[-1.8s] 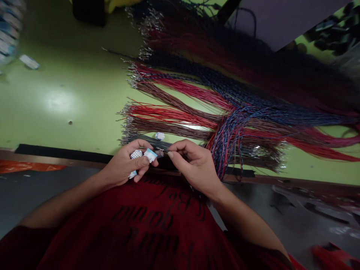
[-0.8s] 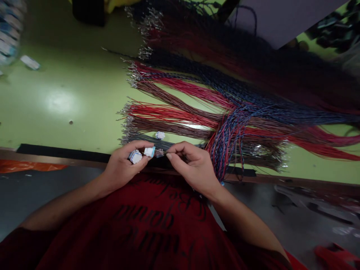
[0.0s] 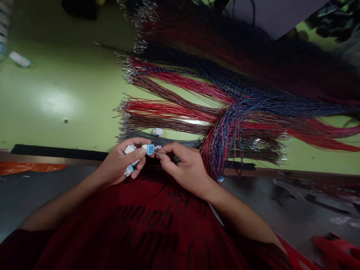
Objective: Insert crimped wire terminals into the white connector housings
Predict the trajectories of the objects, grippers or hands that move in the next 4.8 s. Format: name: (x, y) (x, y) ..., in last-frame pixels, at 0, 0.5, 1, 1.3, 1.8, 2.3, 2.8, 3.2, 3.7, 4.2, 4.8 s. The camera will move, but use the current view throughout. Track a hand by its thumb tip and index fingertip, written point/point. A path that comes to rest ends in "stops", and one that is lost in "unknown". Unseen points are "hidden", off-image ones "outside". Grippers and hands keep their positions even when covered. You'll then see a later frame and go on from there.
white and blue connector housing: (148, 149) (149, 151) (146, 150) (146, 152) (143, 144) (143, 144) (146, 144) (146, 145) (150, 146) (152, 141) (151, 140)
bunch of white connector housings: (129, 157) (131, 156) (127, 156) (128, 156) (124, 150) (124, 151) (127, 150) (128, 150) (131, 152) (133, 147) (132, 146)
gray crimped wire: hidden hidden hidden (170, 139) (161, 141) (155, 147) (155, 147) (155, 147) (157, 146) (158, 142) (159, 141)
left hand: (150, 149)/(147, 144) (152, 150)/(149, 147) (149, 149)/(148, 147) (146, 150)/(147, 149) (144, 141)/(143, 140) (144, 143)/(143, 140) (145, 145)/(145, 141) (147, 144)/(148, 141) (150, 147)/(150, 142) (152, 141)/(151, 139) (152, 138)/(151, 137)
right hand: (163, 154)/(159, 159) (157, 154)/(154, 159) (162, 145)/(159, 149) (175, 140)/(171, 144) (164, 140)/(165, 145) (160, 147)/(156, 154) (160, 146)/(157, 153) (160, 145)/(157, 153) (161, 147)/(160, 153) (161, 143)/(159, 147) (164, 137)/(162, 142)

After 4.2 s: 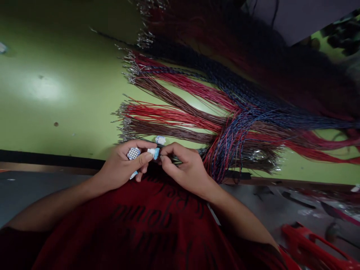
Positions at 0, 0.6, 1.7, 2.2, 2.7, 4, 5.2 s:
white and blue connector housing: (154, 153) (152, 151) (148, 142) (148, 142) (151, 145) (157, 145) (153, 138)
bunch of white connector housings: (133, 159) (132, 158) (128, 149) (129, 150) (133, 152) (138, 150) (134, 146)
gray crimped wire: hidden hidden (161, 139) (157, 145) (157, 146) hidden hidden
left hand: (155, 154)/(152, 149) (155, 151)/(152, 147) (153, 139)/(147, 136) (152, 141)/(148, 139) (155, 143)/(150, 141) (162, 145)/(155, 142) (158, 136)/(154, 132)
right hand: (164, 156)/(162, 161) (167, 150)/(164, 155) (165, 139)/(161, 143) (163, 144)/(157, 149) (160, 146)/(158, 152) (168, 138)/(162, 140) (171, 135)/(168, 139)

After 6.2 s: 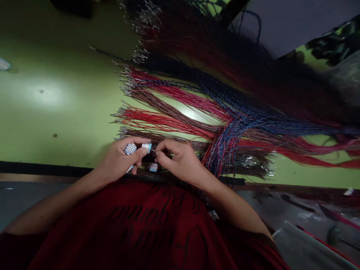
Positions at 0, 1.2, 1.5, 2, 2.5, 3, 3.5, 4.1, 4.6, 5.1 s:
white and blue connector housing: (146, 148) (149, 143) (147, 143) (147, 144) (148, 144) (149, 145) (149, 146) (151, 146) (152, 136) (152, 137)
bunch of white connector housings: (130, 152) (133, 150) (131, 151) (130, 153) (131, 152) (130, 153) (132, 154) (134, 153) (134, 144) (134, 144)
brown crimped wire: hidden (183, 118) (199, 123) (158, 141) (162, 142) (159, 147) (158, 147) (158, 147) hidden hidden
red crimped wire: hidden hidden hidden hidden hidden hidden hidden hidden (190, 96) (191, 115)
left hand: (150, 150)/(150, 142) (153, 142)/(151, 137) (152, 143)/(149, 138) (153, 143)/(150, 138) (152, 143)/(150, 138) (151, 145)/(150, 138) (153, 147)/(152, 141) (156, 147)/(155, 140) (157, 135)/(153, 131) (156, 136)/(154, 132)
right hand: (160, 152)/(157, 157) (186, 119)/(181, 122) (205, 119)/(202, 120) (155, 142)/(154, 145) (163, 143)/(161, 146) (162, 146)/(159, 152) (162, 147)/(157, 153) (161, 147)/(159, 152) (193, 97)/(187, 100) (196, 115)/(192, 116)

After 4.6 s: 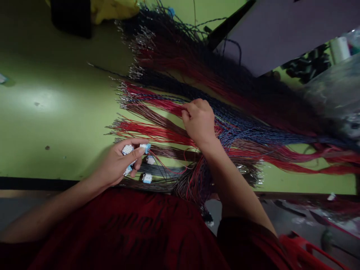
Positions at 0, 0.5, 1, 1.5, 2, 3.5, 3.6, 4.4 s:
white and blue connector housing: (145, 149) (146, 149) (144, 149) (145, 149) (145, 150) (148, 151) (147, 151) (147, 156)
red crimped wire: (182, 109) (181, 129) (156, 145) (155, 148) (154, 150) hidden hidden hidden
dark blue twisted wire pair: hidden hidden hidden hidden hidden (199, 104) (197, 103) (158, 146)
left hand: (150, 148)/(147, 142) (149, 149)/(148, 143) (148, 148)/(148, 143) (148, 150)/(148, 144) (149, 151)/(148, 144) (151, 150)/(150, 145) (149, 150)/(149, 145) (151, 152)/(150, 151)
right hand: (184, 110)/(179, 113) (187, 129)/(183, 130) (160, 146)/(157, 149) (158, 146)/(157, 152) (158, 148)/(156, 156) (201, 104)/(198, 103) (198, 104)/(196, 103) (161, 146)/(159, 147)

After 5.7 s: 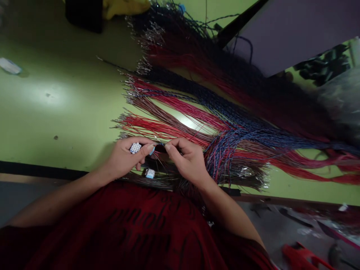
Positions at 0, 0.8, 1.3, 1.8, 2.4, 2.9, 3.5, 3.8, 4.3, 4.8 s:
dark blue twisted wire pair: (164, 146) (160, 148) (163, 149) (162, 149) (158, 150) (159, 148) (159, 147) (159, 150) hidden hidden
right hand: (167, 143)/(166, 151) (161, 149)/(161, 154) (166, 149)/(167, 154) (165, 152)/(163, 156) (160, 151)/(156, 155) (162, 150)/(160, 154) (161, 149)/(158, 150) (161, 149)/(160, 154) (166, 153)/(163, 161) (165, 155)/(162, 161)

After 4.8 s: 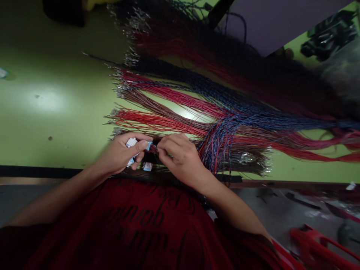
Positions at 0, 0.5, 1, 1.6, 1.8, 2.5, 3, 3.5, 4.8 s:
white and blue connector housing: (148, 146) (149, 149) (148, 147) (149, 147) (176, 170) hidden hidden hidden hidden
bunch of white connector housings: (131, 149) (133, 151) (130, 149) (132, 150) (126, 149) (107, 159) (123, 173) (126, 175) (126, 186)
white and blue connector housing: hidden hidden hidden hidden hidden (107, 145) (130, 163) (136, 169) (140, 166)
black crimped wire: hidden hidden hidden hidden hidden (166, 175) (143, 180) (152, 167) (156, 172)
left hand: (153, 142)/(151, 141) (154, 145)/(153, 143) (152, 142)/(151, 141) (154, 144)/(153, 143) (144, 135)/(147, 131) (116, 150)/(117, 136) (135, 170)/(140, 147) (144, 175)/(133, 162) (142, 169)/(148, 165)
right hand: (160, 146)/(158, 153) (155, 147)/(153, 153) (156, 145)/(154, 148) (154, 145)/(150, 149) (189, 167)/(188, 172) (169, 180)/(166, 183) (144, 180)/(142, 185) (157, 168)/(151, 169) (161, 172)/(155, 173)

